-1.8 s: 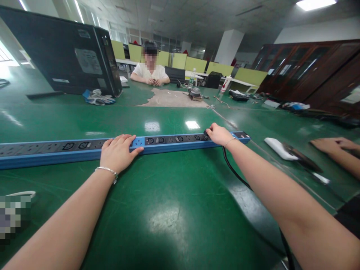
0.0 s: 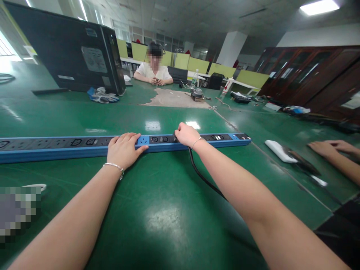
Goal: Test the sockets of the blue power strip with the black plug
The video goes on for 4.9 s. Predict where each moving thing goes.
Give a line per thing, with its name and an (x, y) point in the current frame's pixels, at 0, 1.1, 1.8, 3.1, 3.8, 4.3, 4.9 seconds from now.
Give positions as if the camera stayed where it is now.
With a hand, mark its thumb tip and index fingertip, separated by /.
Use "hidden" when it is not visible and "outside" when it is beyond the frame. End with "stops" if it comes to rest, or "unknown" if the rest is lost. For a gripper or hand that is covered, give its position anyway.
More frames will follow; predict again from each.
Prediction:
black plug with power cord: (176, 138) (173, 138) (178, 137) (140, 135) (141, 136) (143, 137) (104, 134)
left hand: (146, 145)/(140, 135) (146, 145)/(140, 135) (183, 135)/(176, 135) (146, 133)/(142, 134) (146, 135)/(141, 136) (148, 136)/(143, 136) (106, 132)/(102, 133)
right hand: (177, 131)/(178, 132) (173, 136)/(173, 135) (185, 137)/(182, 134) (186, 137)/(182, 135) (186, 137)/(183, 134) (181, 139)/(178, 133) (180, 140)/(177, 134)

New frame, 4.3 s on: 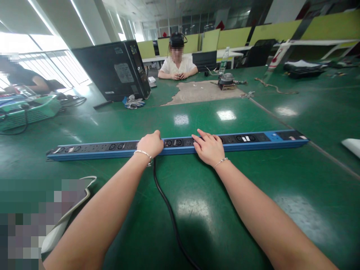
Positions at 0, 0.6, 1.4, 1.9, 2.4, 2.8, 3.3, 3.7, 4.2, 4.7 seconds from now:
black plug with power cord: (158, 142) (128, 141) (130, 144) (136, 133) (157, 142) (157, 141) (157, 142) (166, 131) (186, 139) (191, 140)
left hand: (162, 141)/(159, 140) (129, 139)/(128, 140) (132, 143)/(129, 142) (137, 133)/(136, 132) (159, 139)/(157, 139) (160, 140)/(157, 140) (161, 141)/(158, 141) (165, 130)/(163, 130) (188, 135)/(186, 134) (192, 137)/(189, 134)
right hand: (196, 142)/(194, 135) (195, 143)/(192, 137) (195, 142)/(193, 137) (196, 142)/(192, 136) (196, 142)/(192, 136) (196, 142)/(192, 136) (210, 141)/(208, 134) stops

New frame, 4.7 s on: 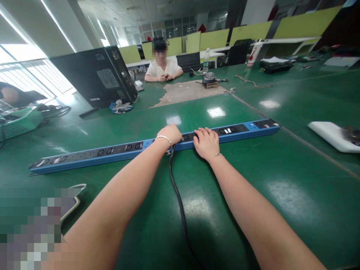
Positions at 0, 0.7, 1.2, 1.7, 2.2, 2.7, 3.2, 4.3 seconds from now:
black plug with power cord: (178, 138) (178, 137) (176, 139) (175, 136) (221, 124) (218, 129) (216, 131) (247, 125)
left hand: (178, 135)/(176, 132) (171, 135)/(172, 137) (171, 146)/(169, 136) stops
right hand: (195, 137)/(194, 132) (175, 136)/(177, 135) (175, 138)/(179, 136) (174, 134)/(177, 133) (222, 121)/(224, 123) (216, 128)/(221, 127) (214, 131)/(219, 130) (246, 123)/(250, 124)

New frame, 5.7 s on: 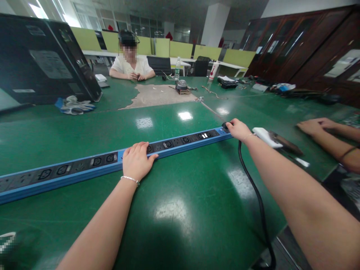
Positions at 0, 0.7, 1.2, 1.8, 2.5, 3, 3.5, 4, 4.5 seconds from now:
black plug with power cord: (226, 126) (223, 129) (222, 129) (222, 123) (218, 132) (221, 120) (196, 135) (195, 137) (196, 128)
right hand: (227, 124)/(228, 125) (221, 128)/(224, 128) (221, 129)/(223, 129) (223, 121)/(224, 125) (215, 130)/(218, 132) (221, 119)/(221, 123) (196, 132)/(199, 135) (193, 136)/(197, 137) (195, 126)/(199, 128)

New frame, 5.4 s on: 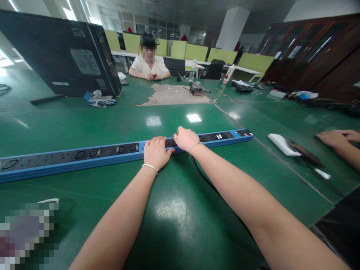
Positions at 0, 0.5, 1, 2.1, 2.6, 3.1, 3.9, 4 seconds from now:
black plug with power cord: (177, 136) (177, 138) (175, 140) (176, 135) (144, 143) (141, 148) (145, 145) (145, 143)
left hand: (173, 149)/(167, 139) (173, 149)/(167, 139) (171, 148)/(167, 139) (147, 153)/(140, 141) (147, 154)/(139, 142) (144, 153)/(139, 142) (146, 142)/(145, 142) (145, 141)/(145, 141)
right hand: (176, 134)/(178, 135) (176, 134)/(178, 136) (174, 136)/(177, 135) (175, 129)/(178, 128) (143, 139)/(146, 138) (141, 141)/(144, 138) (178, 146)/(176, 140) (178, 147)/(175, 140)

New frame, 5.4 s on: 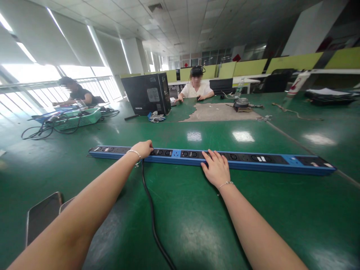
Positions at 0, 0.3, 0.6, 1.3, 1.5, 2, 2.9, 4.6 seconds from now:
black plug with power cord: (150, 150) (154, 152) (154, 153) (167, 148) (175, 149) (175, 149) (176, 152) hidden
left hand: (152, 148)/(150, 148) (152, 149)/(153, 148) (153, 150)/(154, 148) (168, 145)/(167, 145) (175, 148)/(174, 148) (177, 148)/(175, 148) (179, 151)/(176, 149) unknown
right hand: (203, 162)/(203, 153) (203, 162)/(203, 153) (203, 162)/(203, 153) (203, 162)/(203, 153) (203, 163)/(203, 153) (203, 163)/(203, 153) (203, 163)/(203, 153) (214, 166)/(216, 152)

